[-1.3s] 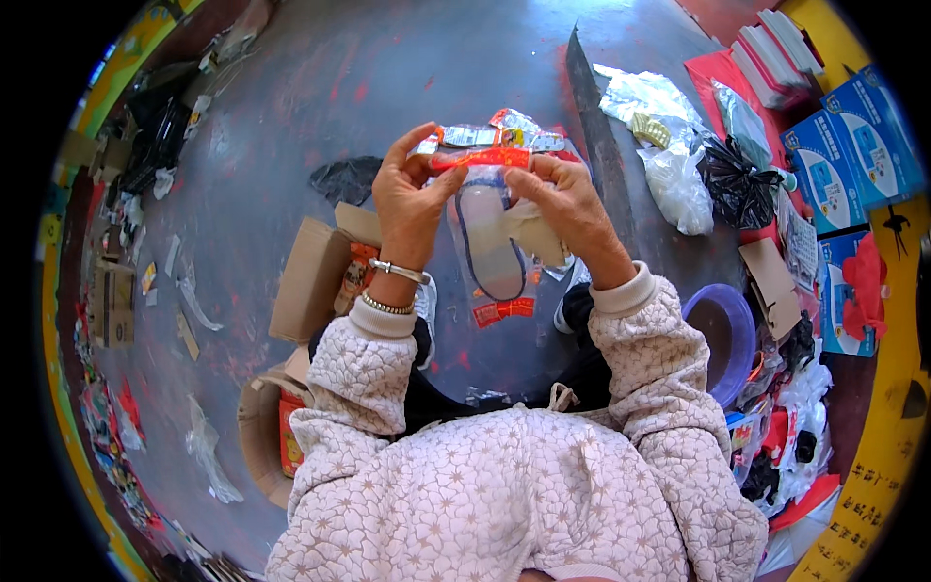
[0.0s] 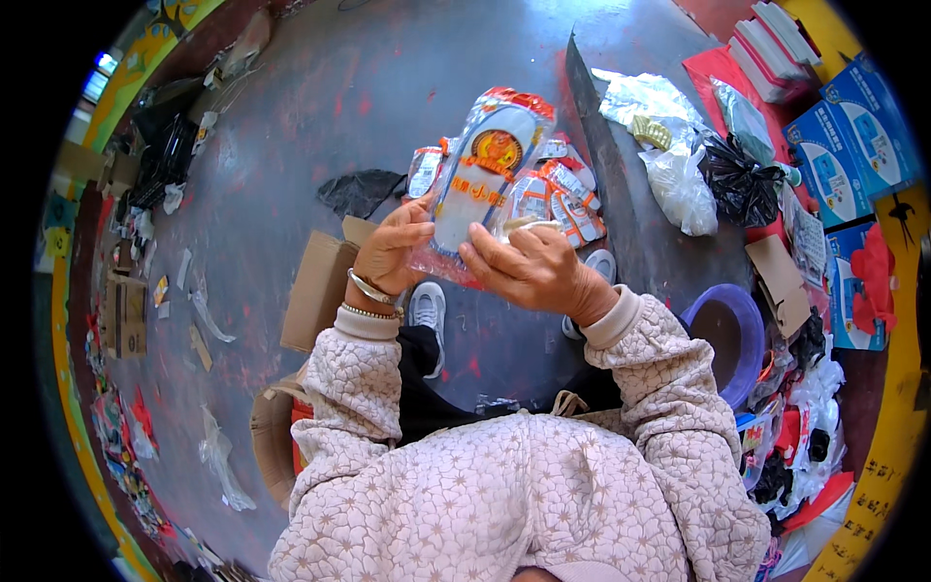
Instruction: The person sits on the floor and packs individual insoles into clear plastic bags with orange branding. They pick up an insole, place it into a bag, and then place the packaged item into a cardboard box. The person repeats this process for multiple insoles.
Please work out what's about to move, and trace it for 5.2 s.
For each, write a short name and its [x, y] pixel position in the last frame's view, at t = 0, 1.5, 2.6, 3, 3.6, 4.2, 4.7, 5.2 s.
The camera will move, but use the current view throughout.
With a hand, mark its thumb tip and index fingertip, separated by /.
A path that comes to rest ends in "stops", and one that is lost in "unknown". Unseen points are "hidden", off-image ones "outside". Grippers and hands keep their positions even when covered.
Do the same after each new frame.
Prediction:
beige wiping cloth: [527, 227] [471, 230] [520, 253] [520, 259] [520, 262] [607, 182] [608, 203] [583, 220]
blue-edged insoles in clear bag with red trim: [484, 182] [459, 180] [349, 317] [354, 309] [348, 318] [357, 303] stops
left hand: [430, 224]/[459, 193] [468, 206]/[477, 177] [350, 334]/[351, 321] [350, 329]/[349, 328] [393, 323]/[388, 303] [364, 319]/[366, 309] [464, 228]/[463, 204] [507, 299]/[515, 287]
right hand: [490, 256]/[478, 244] [467, 224]/[469, 217] [509, 227]/[511, 224] [508, 237]/[510, 234] [511, 239]/[513, 238] [613, 149]/[612, 149] [611, 162]/[603, 168] [568, 201]/[562, 200]

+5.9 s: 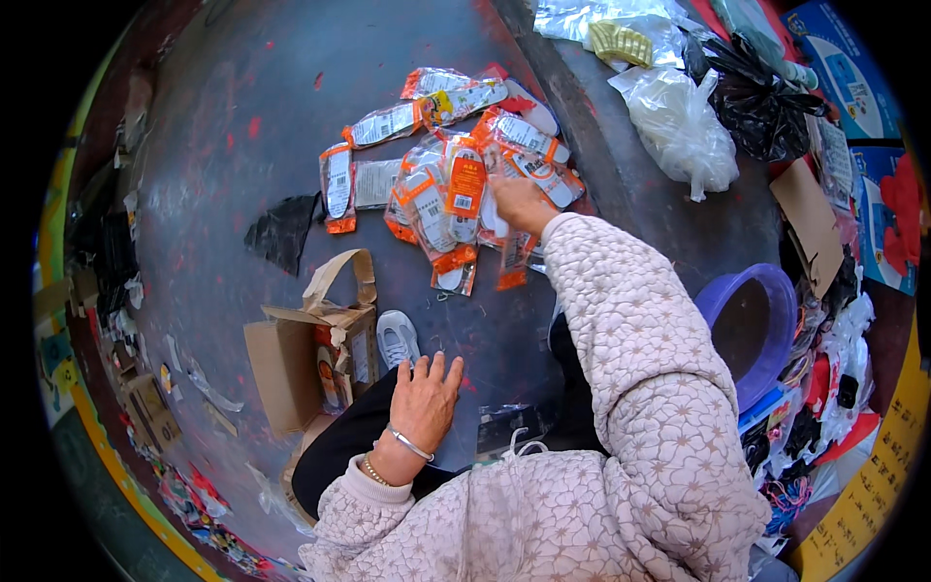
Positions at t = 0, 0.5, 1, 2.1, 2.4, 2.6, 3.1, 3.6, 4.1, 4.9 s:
beige wiping cloth: [564, 217] [571, 219] [542, 221] [493, 375] [365, 416] [364, 341] [407, 371] [438, 385] [472, 399] [382, 434]
white insoles in orange-branded bag: [506, 226] [532, 180] [511, 188] [362, 383] [379, 426] [406, 459] [440, 445] [397, 387] [315, 377] [345, 380]
left hand: [452, 393]/[459, 358] [456, 391]/[462, 361] [462, 396]/[462, 366] [308, 334]/[331, 288] [347, 373]/[363, 319] [394, 420]/[402, 352] [437, 410]/[445, 346] [313, 309]/[349, 292] [238, 336]/[250, 300] [382, 409]/[385, 345]
right hand: [497, 198]/[499, 191] [548, 189]/[553, 183] [524, 203]/[539, 193] [409, 348]/[411, 342] [323, 395]/[339, 378] [345, 309]/[335, 306] [343, 311]/[332, 315] [316, 370]/[320, 357] [397, 349]/[416, 355] [337, 406]/[352, 393]

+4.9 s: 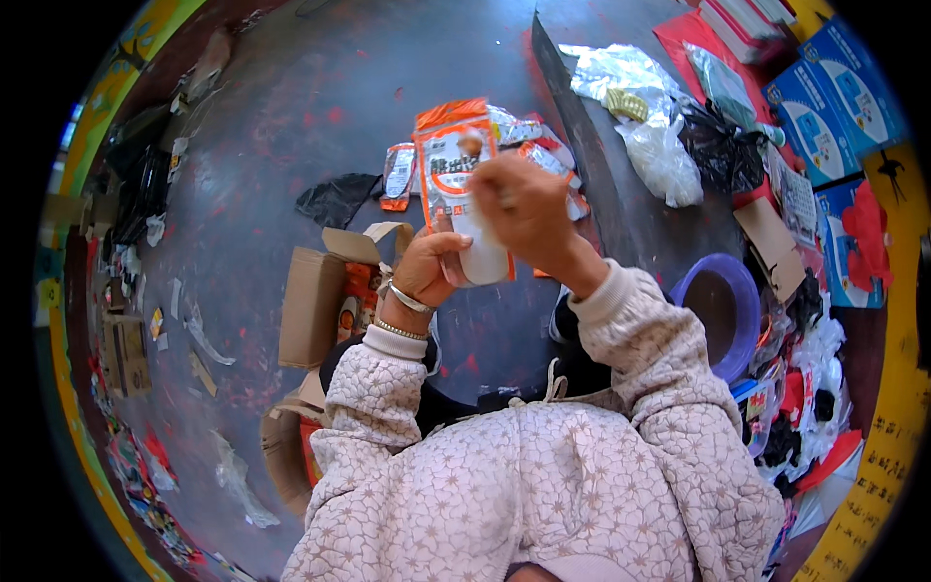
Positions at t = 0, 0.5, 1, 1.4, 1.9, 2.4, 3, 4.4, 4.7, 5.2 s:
beige wiping cloth: [487, 211] [539, 209] [534, 198] [536, 214] [481, 171] hidden hidden [577, 173] [568, 180] [527, 211]
white insoles in orange-branded bag: [463, 192] [476, 201] [484, 170] [481, 207] [491, 233] [440, 185] [417, 204] [251, 287] [266, 327] [374, 314]
left hand: [464, 240]/[477, 202] [426, 220]/[486, 206] [394, 193]/[424, 179] [460, 233]/[474, 195] [483, 258]/[492, 201] [418, 203]/[447, 190] [396, 195]/[424, 178] [270, 308]/[261, 257] [289, 353]/[275, 322] [384, 328]/[381, 296]
right hand: [476, 175]/[483, 176] [512, 147]/[481, 152] [503, 147]/[493, 149] [504, 176]/[505, 184] [471, 157]/[480, 150] [433, 255]/[439, 251] [454, 226]/[459, 225] [569, 131]/[575, 132] [556, 141]/[561, 144] [508, 181]/[516, 179]

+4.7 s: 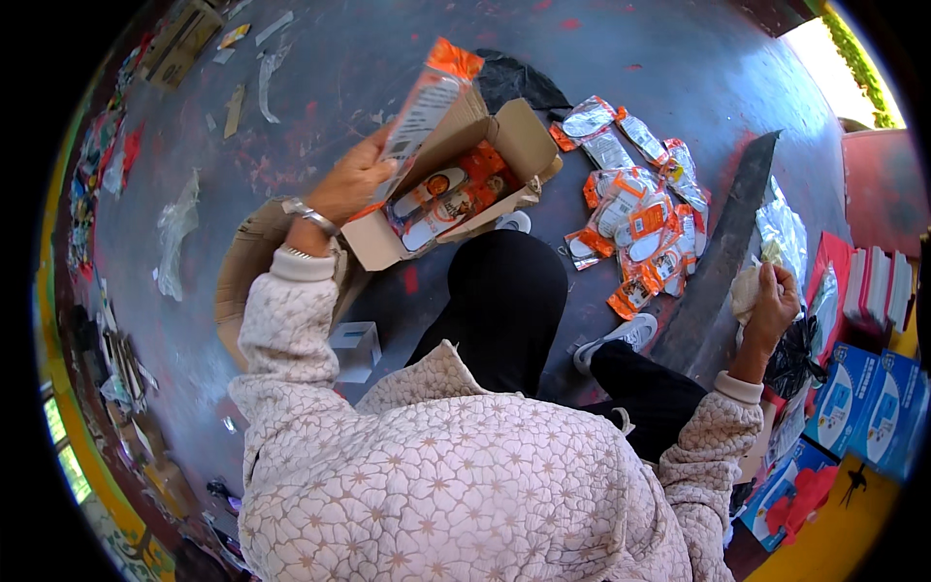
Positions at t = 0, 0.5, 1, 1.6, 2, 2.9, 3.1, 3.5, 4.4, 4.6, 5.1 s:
beige wiping cloth: [746, 291] [703, 277] [701, 282] [704, 284] [702, 281] [679, 299] [651, 299] [626, 293] [667, 308] [706, 326] [769, 348]
white insoles in orange-branded bag: [422, 119] [470, 203] [471, 199] [478, 195] stops
white insoles in orange-branded bag: [676, 236] [676, 236] [676, 236] [676, 236] [676, 236] [676, 236] [676, 236] [662, 258] [663, 273] [687, 296] [709, 353]
left hand: [397, 165]/[413, 123] [459, 222]/[485, 194] [441, 228]/[439, 199] [418, 222]/[411, 220] [422, 223]/[412, 223] [628, 211]/[649, 187] [646, 335]/[669, 317] [577, 302]/[596, 286] [619, 275]/[670, 231] [626, 303]/[657, 255] [701, 366]/[709, 349]
right hand: [768, 264]/[765, 267] [715, 246]/[719, 249] [715, 249]/[719, 253] [720, 254]/[723, 258] [717, 254]/[722, 255] [682, 286]/[684, 284] [659, 285]/[661, 289] [642, 280]/[642, 287] [655, 293]/[662, 290] [688, 311]/[696, 305] [751, 334]/[756, 322]

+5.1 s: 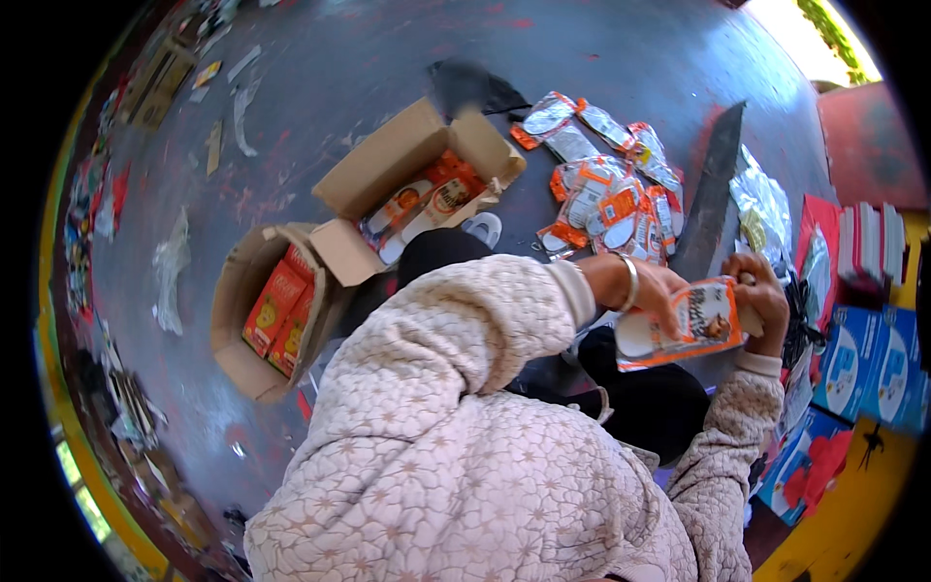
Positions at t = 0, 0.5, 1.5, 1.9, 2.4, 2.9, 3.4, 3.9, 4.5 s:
beige wiping cloth: [749, 313] [698, 243] [730, 255] [702, 270] [704, 276] [714, 273] [666, 207] [710, 269] [705, 262]
white insoles in orange-branded bag: [679, 323] [678, 247] [672, 239] [668, 247] [674, 257] [677, 258] [676, 261] [681, 202] [695, 226]
left hand: [676, 338]/[687, 321] [663, 266]/[677, 239] [635, 250]/[661, 222] [643, 251]/[666, 232] [656, 252]/[675, 225] [641, 256]/[673, 225] [632, 235]/[666, 212] [627, 214]/[672, 178] [653, 233]/[659, 227]
right hand: [729, 300]/[732, 288] [730, 210]/[734, 208] [759, 218]/[751, 222] [721, 222]/[719, 224] [722, 229]/[716, 230] [731, 224]/[725, 229] [673, 194]/[676, 192] [726, 216]/[708, 220] [727, 215]/[718, 217]

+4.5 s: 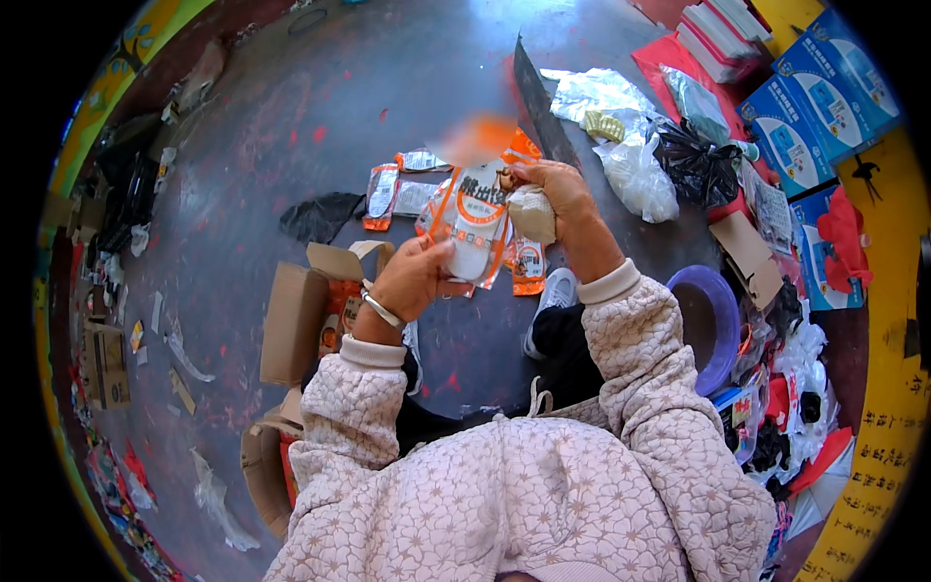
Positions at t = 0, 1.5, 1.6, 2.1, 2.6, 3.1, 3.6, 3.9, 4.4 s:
beige wiping cloth: [531, 214] [498, 224] [521, 211] [538, 193] [517, 188] [519, 176] [504, 233] [503, 224] [500, 233]
white insoles in orange-branded bag: [477, 207] [432, 146] [445, 142] [407, 213] [391, 210] [410, 221] [396, 214] [396, 189] [403, 190]
left hand: [451, 244]/[464, 230] [455, 240]/[457, 208] [442, 235]/[444, 200] [417, 206]/[439, 197] [380, 203]/[414, 183] [401, 215]/[434, 198] [400, 211]/[427, 195] [409, 212]/[426, 190] [454, 232]/[455, 219]
right hand: [513, 163]/[509, 171] [495, 168]/[486, 172] [505, 161]/[498, 165] [516, 158]/[517, 158] [518, 162]/[522, 168] [510, 154]/[518, 159] [473, 185]/[471, 193] [479, 180]/[475, 185] [481, 176]/[479, 185]

